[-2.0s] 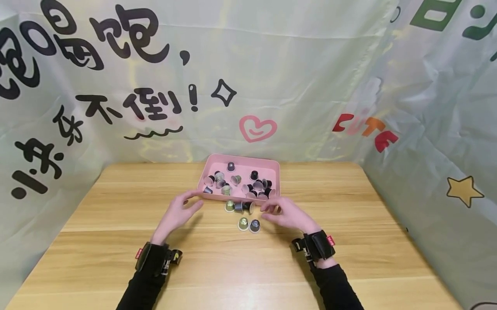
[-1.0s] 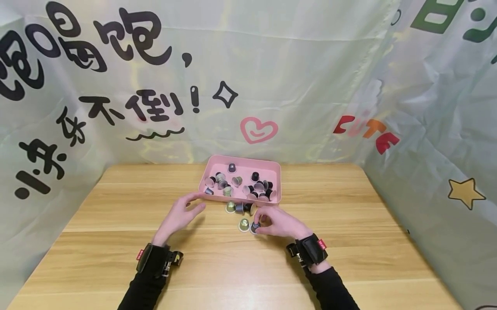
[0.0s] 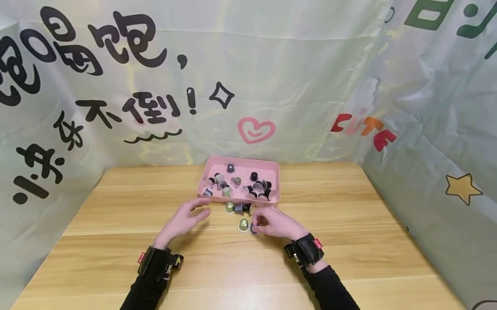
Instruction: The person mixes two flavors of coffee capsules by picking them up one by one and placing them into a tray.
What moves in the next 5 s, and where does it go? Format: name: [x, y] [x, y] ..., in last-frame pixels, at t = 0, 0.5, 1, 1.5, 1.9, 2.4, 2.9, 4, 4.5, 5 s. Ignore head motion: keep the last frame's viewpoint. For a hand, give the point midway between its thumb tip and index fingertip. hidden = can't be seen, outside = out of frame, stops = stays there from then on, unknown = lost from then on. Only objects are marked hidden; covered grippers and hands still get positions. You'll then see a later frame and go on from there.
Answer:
dark gray coffee capsule: [253, 228] [254, 228] [254, 227] [255, 227] [255, 228] [256, 227] [255, 227] [266, 183] hidden hidden
left hand: [213, 208] [216, 212] [217, 215] [218, 217] [218, 217] [218, 217] [217, 216] [215, 215] [217, 216] [236, 224]
right hand: [258, 230] [257, 232] [254, 234] [251, 234] [250, 233] [253, 235] [254, 234] [266, 184] [266, 187] [269, 196]

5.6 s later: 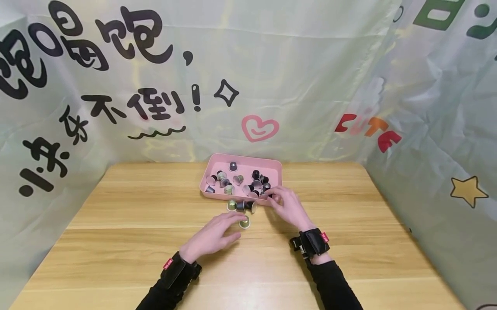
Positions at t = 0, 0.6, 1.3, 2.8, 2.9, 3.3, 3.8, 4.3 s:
left hand: [247, 228] [248, 230] [246, 228] [245, 228] [245, 230] [245, 237] stops

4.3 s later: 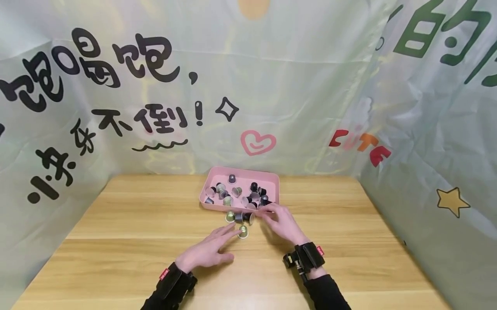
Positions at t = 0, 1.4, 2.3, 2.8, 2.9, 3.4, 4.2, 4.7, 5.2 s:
green coffee capsule: [243, 232] [229, 216] [237, 196] stops
black coffee capsule: [248, 217] [248, 217] [248, 217] [248, 217] [248, 217] [247, 217] [255, 227] [258, 226] [259, 214]
left hand: [241, 246] [238, 221] [210, 207] stops
right hand: [264, 216] [264, 214] [258, 217] [254, 222] [254, 222] [254, 224] [257, 230] [258, 230] [258, 216]

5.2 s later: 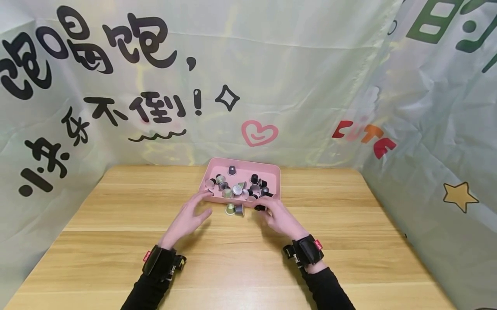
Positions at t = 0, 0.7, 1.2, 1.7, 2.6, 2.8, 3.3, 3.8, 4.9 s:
black coffee capsule: [260, 208] [259, 189] [258, 195] [258, 195] [258, 195] [258, 195] [258, 195] [258, 195] hidden
left hand: [214, 203] [214, 202] [214, 202] [215, 203] [219, 203] [221, 203] [231, 204] [236, 206] [238, 211]
right hand: [260, 210] [258, 191] [261, 195] [266, 199] [266, 203] [266, 202] [266, 204] [266, 204] [264, 209]

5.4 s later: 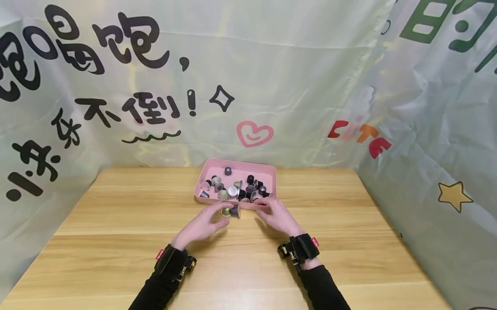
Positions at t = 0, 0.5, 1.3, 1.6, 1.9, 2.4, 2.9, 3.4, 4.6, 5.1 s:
green coffee capsule: [226, 211] [226, 211] [226, 211] [226, 211] [226, 211] [226, 211] [218, 224] [211, 197] stops
left hand: [234, 214] [236, 217] [234, 215] [232, 216] [228, 214] [230, 219] [225, 228] [218, 198] [208, 200] [208, 200]
right hand: [259, 210] [258, 210] [259, 210] [258, 209] [259, 209] [259, 209] [259, 209] [259, 209] [251, 209] [240, 217]

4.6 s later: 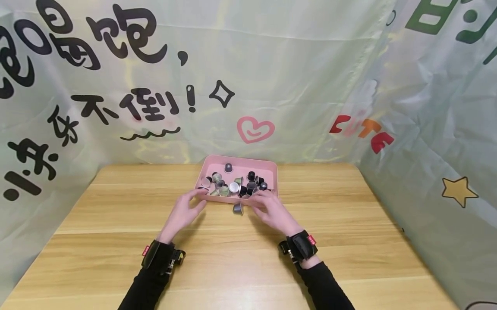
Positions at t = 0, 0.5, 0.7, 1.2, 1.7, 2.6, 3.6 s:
dark gray coffee capsule: [238, 208] [237, 210] [237, 211] [237, 213] [238, 215] [248, 193] hidden
right hand: [252, 207] [241, 214] [239, 215] [240, 216] [243, 217] [251, 196] [257, 192]

